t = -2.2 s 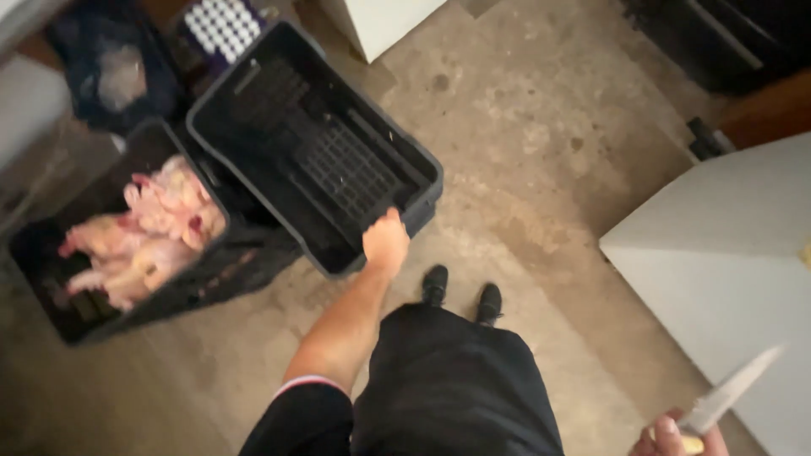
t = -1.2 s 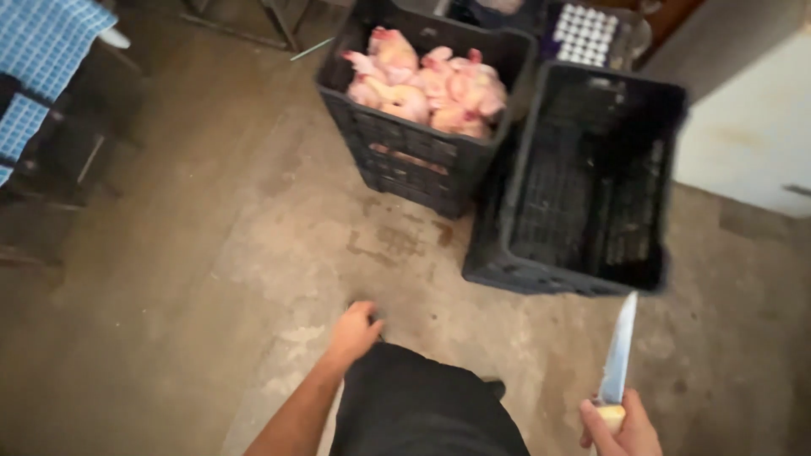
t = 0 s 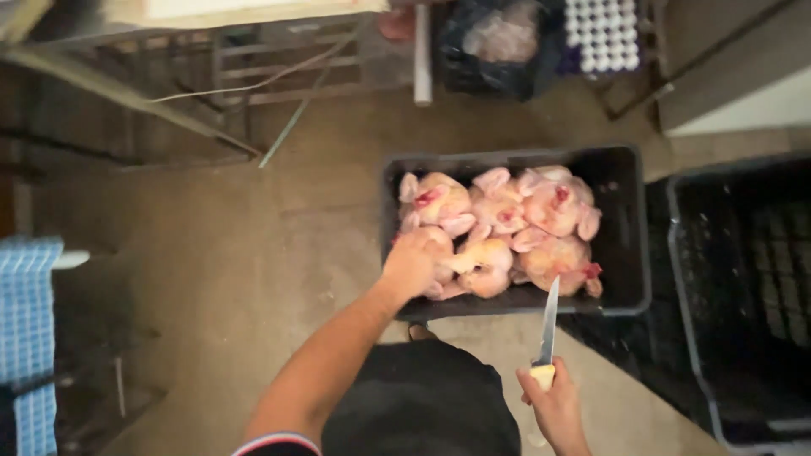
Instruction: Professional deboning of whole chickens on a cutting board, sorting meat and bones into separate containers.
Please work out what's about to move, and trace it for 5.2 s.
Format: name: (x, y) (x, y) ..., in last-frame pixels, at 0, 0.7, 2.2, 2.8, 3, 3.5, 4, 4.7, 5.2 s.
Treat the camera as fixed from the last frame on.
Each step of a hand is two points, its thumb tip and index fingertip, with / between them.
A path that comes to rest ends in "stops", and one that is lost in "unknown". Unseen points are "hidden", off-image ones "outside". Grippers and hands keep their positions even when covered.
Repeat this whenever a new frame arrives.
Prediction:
boning knife with cream handle: (547, 342) (519, 388) outside (454, 416) (483, 374) (423, 208) (393, 53) outside outside
raw chicken carcass: (437, 203) (440, 190) (436, 198) (464, 203) (425, 150) outside outside outside outside
left hand: (439, 274)/(438, 250) (445, 247)/(442, 245) (462, 246)/(466, 240) (427, 199)/(432, 177) (362, 124)/(373, 94) outside outside outside outside
right hand: (521, 369)/(533, 374) (475, 382)/(483, 394) (370, 441)/(371, 455) (412, 407)/(417, 418) (434, 368)/(438, 383) (378, 206)/(393, 218) (342, 73)/(368, 94) outside outside

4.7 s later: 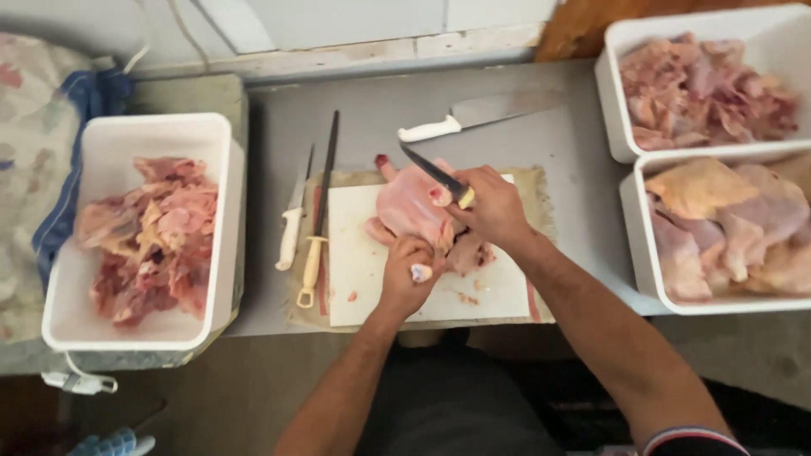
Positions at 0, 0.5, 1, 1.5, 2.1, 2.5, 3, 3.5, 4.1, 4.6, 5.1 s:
boning knife with cream handle: (441, 176) (565, 228) (404, 268) (398, 282) (430, 258) (465, 232) (455, 292) (456, 273) (542, 227) (464, 272) (461, 284)
raw chicken carcass: (421, 213) (427, 231) (401, 220) (393, 219) (402, 229) (424, 230) (426, 231) (427, 233) (418, 239) (427, 233) (420, 230)
left hand: (448, 259)/(432, 268) (381, 267)/(369, 269) (365, 270)/(371, 261) (360, 272)/(366, 266) (399, 248)/(408, 205) (449, 281)/(447, 204) (443, 270)/(441, 201) (441, 272)/(440, 201) (403, 269)/(441, 209) (401, 247)/(441, 211) (406, 243)/(441, 212)
right hand: (443, 207)/(459, 186) (514, 228)/(538, 233) (418, 313)/(419, 266) (430, 346)/(408, 294) (427, 294)/(444, 252) (454, 244)/(467, 221) (446, 324)/(464, 282) (435, 278)/(453, 256) (566, 240)/(555, 224) (492, 281)/(470, 264) (470, 298)/(468, 290)

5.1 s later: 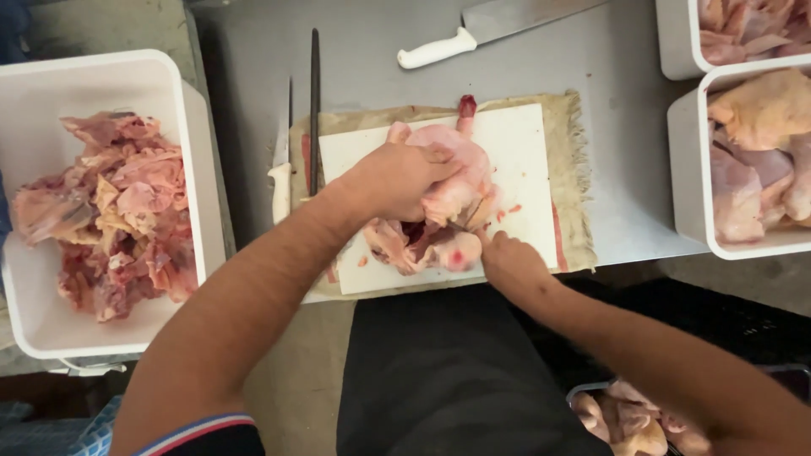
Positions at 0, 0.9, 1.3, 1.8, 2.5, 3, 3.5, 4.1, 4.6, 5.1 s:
boning knife with cream handle: (482, 241) (562, 317) (482, 296) (469, 268) (487, 310) (533, 170) (524, 184) (524, 184) (524, 184) (540, 175)
raw chicken carcass: (437, 190) (420, 199) (427, 207) (430, 205) (427, 208) (420, 202) (419, 203) (424, 195) (407, 192) (403, 190)
left hand: (422, 207)/(460, 165) (457, 272)/(453, 260) (489, 206)/(472, 208) (451, 196)/(443, 209) (446, 204)/(433, 215) (457, 211)/(450, 203) (406, 223)/(362, 172) (314, 166)/(355, 148) (396, 235)/(390, 216) (393, 205)/(360, 191)
right hand: (492, 254)/(489, 245) (543, 353)/(558, 330) (475, 317)/(490, 315) (451, 279)/(464, 274) (493, 338)/(502, 332) (535, 199)/(544, 176) (460, 202)/(461, 192) (440, 223)/(422, 220) (429, 262)/(444, 216) (560, 210)/(560, 175)

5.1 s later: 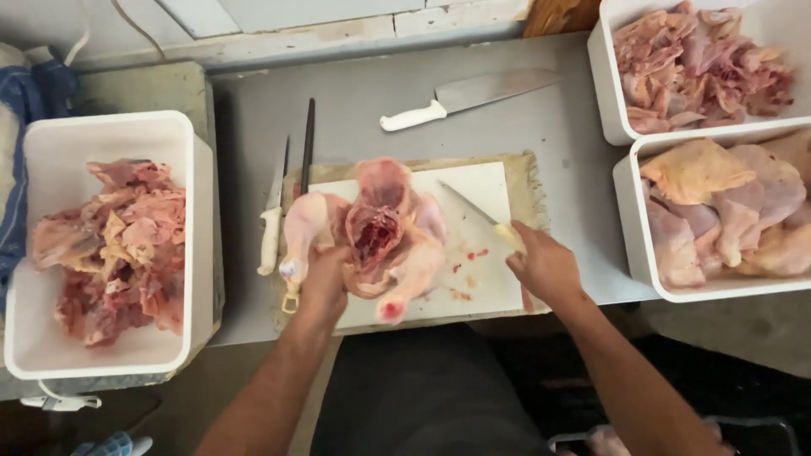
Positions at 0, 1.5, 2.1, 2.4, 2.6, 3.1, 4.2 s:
boning knife with cream handle: (492, 222) (496, 329) (374, 263) (355, 261) stops
raw chicken carcass: (378, 234) (480, 217) stops
left hand: (364, 246)/(337, 233) (322, 210)/(415, 198) (366, 290)/(320, 246) (348, 289)/(319, 251) (337, 280)/(317, 259) (327, 276)/(313, 259) (340, 280)/(324, 253)
right hand: (516, 255)/(516, 224) (521, 343)/(502, 334) (408, 297)/(421, 279) (399, 299)/(408, 283) (395, 289)/(408, 279) (389, 297)/(417, 282) (387, 282)/(404, 272)

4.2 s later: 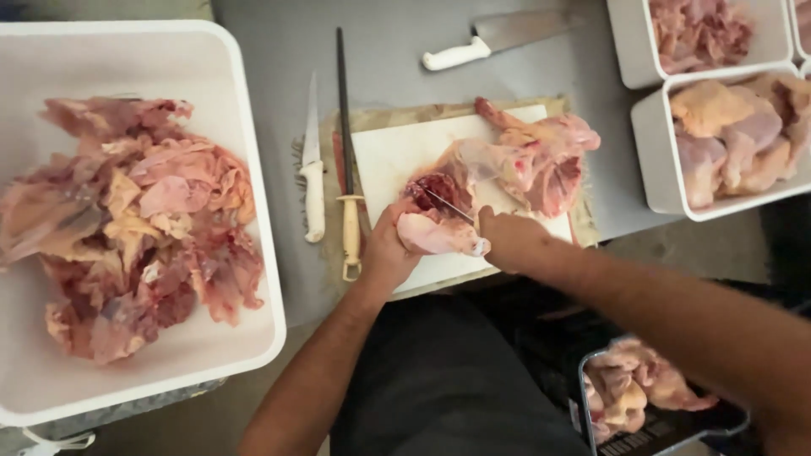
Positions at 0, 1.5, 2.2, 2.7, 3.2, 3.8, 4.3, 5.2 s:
boning knife with cream handle: (464, 215) (461, 235) (442, 199) (470, 203) (527, 226) (476, 261) (449, 250) (503, 274)
raw chicken leg quarter: hidden hidden (434, 241) (424, 245) (440, 200) (413, 203) (418, 201) (419, 201)
left hand: (433, 239)/(417, 210) (433, 242)/(422, 211) (428, 260)/(409, 216) (404, 266)/(364, 235) (430, 236)/(445, 197) (413, 243)/(415, 240) (423, 244)/(424, 249) (415, 272)/(422, 268)
right hand: (481, 236)/(489, 224) (482, 267)/(496, 246) (458, 226)/(471, 220) (478, 228)/(492, 220) (533, 258)/(544, 255) (495, 285)/(506, 273) (468, 269)/(476, 249) (523, 298)/(536, 281)

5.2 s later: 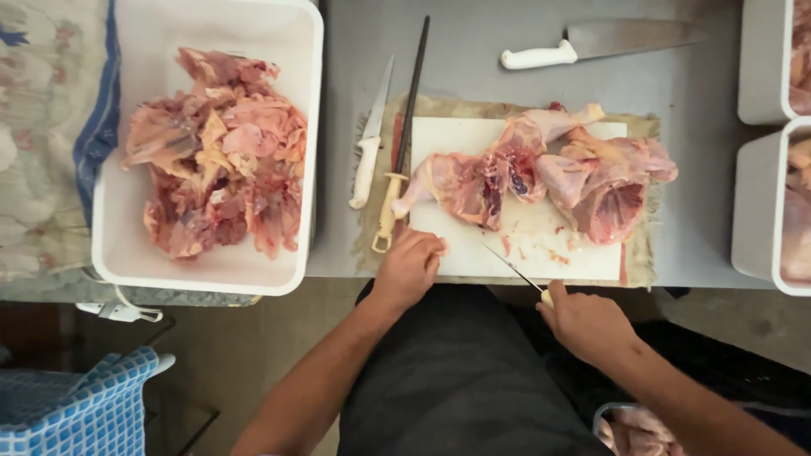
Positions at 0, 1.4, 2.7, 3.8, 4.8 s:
boning knife with cream handle: (527, 280) (737, 353) (756, 417) (655, 306) outside
raw chicken leg quarter: (456, 185) (701, 157) outside hidden outside
raw chicken leg quarter: (527, 147) (527, 147) (527, 147) (496, 177) outside
left hand: (435, 250)/(442, 248) (646, 240)/(642, 261) outside (534, 140)/(539, 132) outside
right hand: (540, 309)/(560, 297) (725, 381)/(723, 381) (738, 438)/(739, 437) (640, 337)/(649, 328) outside

